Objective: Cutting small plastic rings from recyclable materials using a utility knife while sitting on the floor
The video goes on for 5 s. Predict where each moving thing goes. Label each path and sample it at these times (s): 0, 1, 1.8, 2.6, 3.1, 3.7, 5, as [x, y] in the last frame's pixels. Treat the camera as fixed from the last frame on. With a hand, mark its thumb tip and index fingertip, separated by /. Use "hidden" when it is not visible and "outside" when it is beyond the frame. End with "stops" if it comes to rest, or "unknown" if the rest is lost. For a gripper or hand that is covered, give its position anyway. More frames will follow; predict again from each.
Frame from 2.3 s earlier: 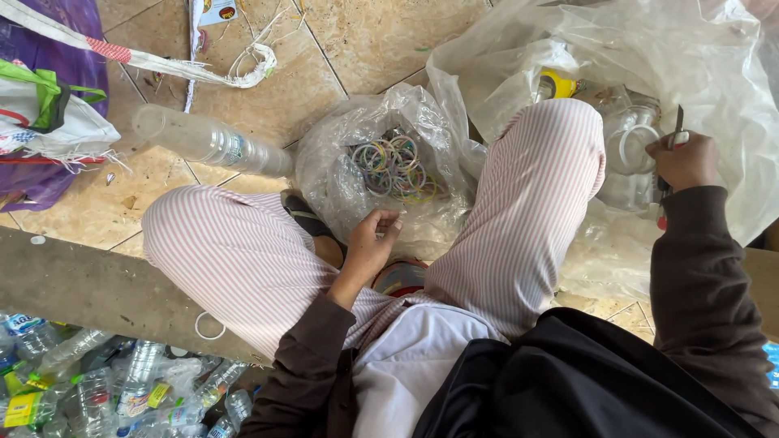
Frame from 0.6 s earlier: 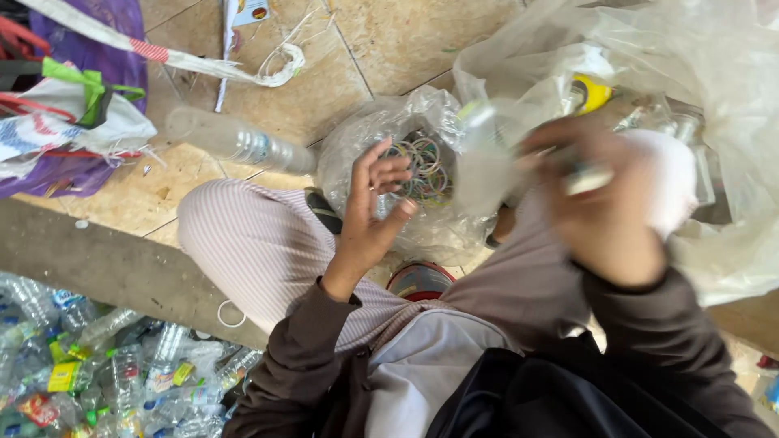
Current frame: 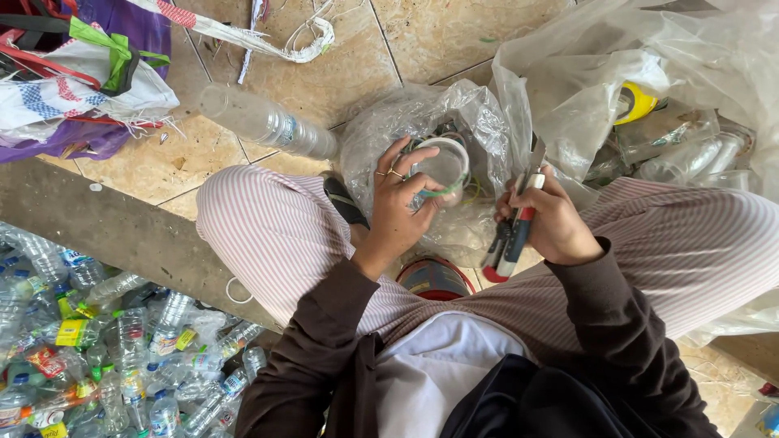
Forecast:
clear plastic cup: [438, 170] [442, 202] [435, 205] [431, 189] [429, 188] [434, 198] [432, 190]
pair of red utility knives: [517, 221] [499, 204] [488, 205] [511, 217] [494, 218] [513, 222] [512, 221]
left hand: [454, 192]/[438, 194] [425, 172]/[434, 181] [429, 172]/[434, 183] [445, 190]/[440, 196] [444, 193]/[438, 201] [446, 196]/[440, 207] [453, 200]/[442, 207]
right hand: [514, 201]/[526, 177] [496, 193]/[479, 191] [476, 200]/[475, 191] [474, 215]/[489, 195] [473, 219]/[482, 205] [474, 222]/[486, 202] [471, 212]/[486, 200]

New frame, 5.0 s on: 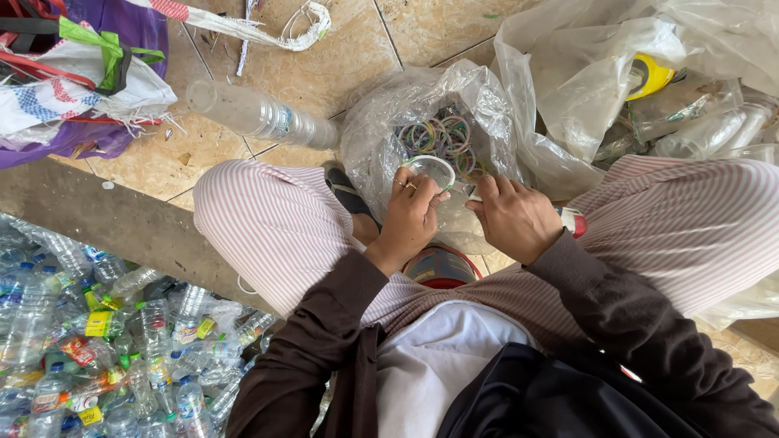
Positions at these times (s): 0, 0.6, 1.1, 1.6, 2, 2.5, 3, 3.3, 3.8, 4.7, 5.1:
clear plastic cup: [428, 179] [428, 172] [434, 168] [434, 174] [430, 181] [435, 164] [434, 167] [434, 167] [437, 168] [439, 164] [435, 158]
pair of red utility knives: [514, 208] [508, 207] [495, 190] [490, 193] [492, 197] [503, 187] [498, 193] [505, 189] stops
left hand: [450, 188]/[439, 196] [455, 188]/[443, 198] [470, 183]/[420, 149] [459, 191]/[430, 158] [443, 206]/[435, 159] [435, 158]/[430, 172] [445, 185]/[442, 174] [446, 184]/[443, 164] [440, 191]/[436, 171] [455, 179]/[452, 193] [451, 176]/[452, 178]
right hand: [471, 200]/[487, 187] [467, 202]/[486, 189] [470, 188]/[481, 174] [468, 193]/[468, 171] [465, 207]/[465, 174] [463, 187]/[481, 157] [460, 197]/[474, 167] [465, 196]/[476, 164] [469, 186]/[477, 148] stops

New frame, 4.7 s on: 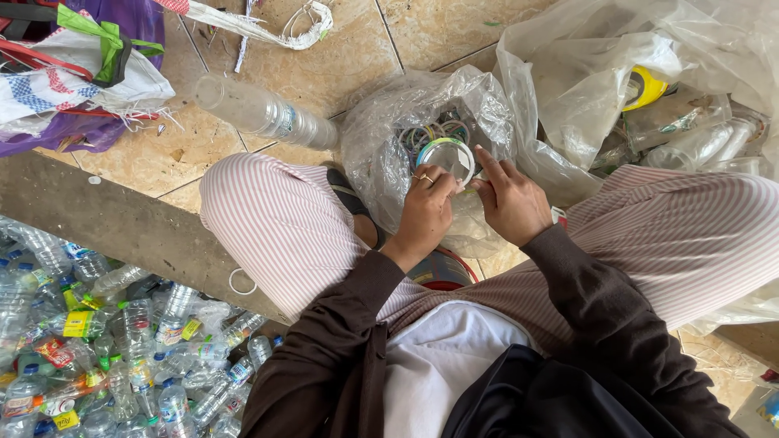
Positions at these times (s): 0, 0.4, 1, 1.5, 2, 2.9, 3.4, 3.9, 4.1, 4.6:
clear plastic cup: [444, 164] [439, 158] [443, 162] [441, 159] [445, 159] [446, 181] [444, 181] [438, 179] [432, 155] [431, 158]
left hand: [460, 180]/[456, 193] [454, 176]/[456, 178] [456, 178]/[454, 189] [455, 177]/[455, 180] [454, 175]/[458, 179] [444, 164]/[447, 167] [448, 162]/[450, 161] [451, 186]/[443, 172] [448, 172]/[438, 180] [444, 174]/[443, 182]
right hand: [473, 183]/[478, 146] [471, 186]/[477, 147] [473, 182]/[480, 145] [469, 185]/[478, 150] [471, 190]/[480, 149] [484, 200]/[487, 173] [492, 200]/[489, 188] [479, 190]/[482, 162] [474, 189]/[481, 160] [465, 186]/[480, 161]

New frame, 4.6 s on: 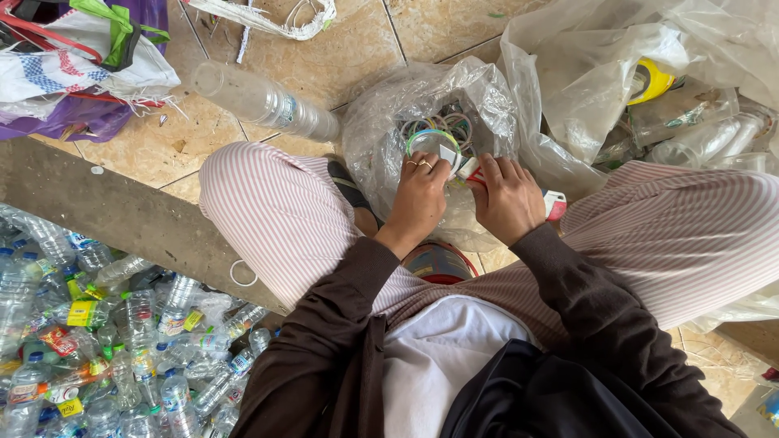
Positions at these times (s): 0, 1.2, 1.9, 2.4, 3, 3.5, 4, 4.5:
left hand: [446, 170]/[444, 178] [435, 176]/[439, 180] [432, 170]/[436, 175] [435, 180]/[443, 180] [435, 166]/[441, 164] [429, 162]/[438, 158] [444, 174]/[444, 171] [449, 164]/[446, 168]

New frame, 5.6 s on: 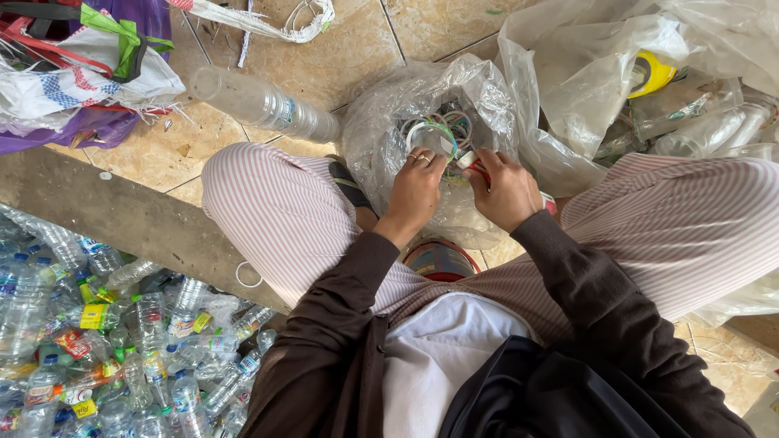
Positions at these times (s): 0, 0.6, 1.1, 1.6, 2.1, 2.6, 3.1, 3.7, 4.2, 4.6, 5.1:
left hand: [436, 172]/[444, 170] [437, 162]/[442, 165] [440, 161]/[445, 165] [430, 154]/[438, 158] [440, 155]/[440, 166] [436, 154]/[446, 161] [443, 154]/[449, 165] [439, 155]/[448, 156] [438, 156]/[441, 157] [432, 151]/[438, 154] [435, 148]/[439, 154]
right hand: [470, 175]/[478, 153] [467, 179]/[475, 152] [470, 178]/[477, 150] [469, 176]/[461, 171] [473, 175]/[479, 141] [473, 178]/[476, 147] [475, 166]/[478, 142] [464, 171]/[473, 146] [461, 175]/[467, 154] [465, 182]/[473, 155] [464, 180]/[475, 159]

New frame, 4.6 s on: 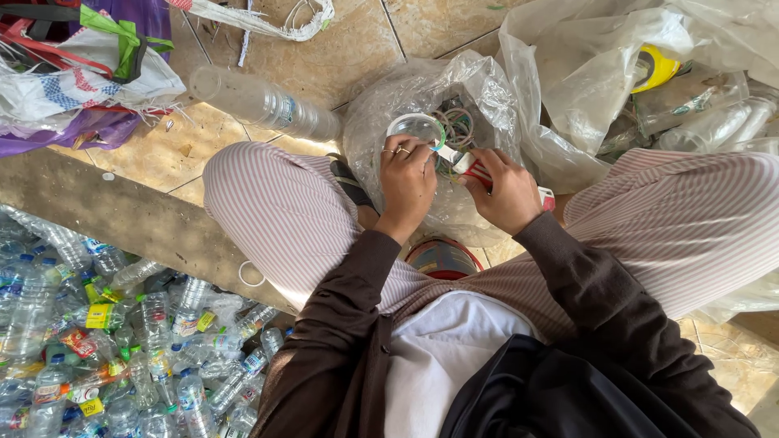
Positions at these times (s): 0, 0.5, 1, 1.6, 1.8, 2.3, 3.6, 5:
clear plastic cup: [415, 135] [415, 135] [418, 140] [415, 138] [441, 152] [442, 157] [436, 155] [441, 149]
pair of red utility knives: [488, 176] [488, 177] [490, 171] [485, 174] [499, 163] [505, 159] [504, 191] [509, 185]
left hand: [430, 150]/[436, 152] [432, 147]/[436, 152] [443, 152]/[443, 162] [434, 152]/[436, 163] [455, 168]/[455, 177] [455, 163]/[450, 164] [462, 171]/[441, 144] [437, 139]/[430, 129]
right hand: [464, 180]/[471, 153] [462, 178]/[473, 157] [466, 170]/[474, 152] [462, 175]/[469, 157] [477, 161]/[482, 153] [479, 159]/[490, 156] [482, 190]/[471, 169] [478, 179]/[478, 172]

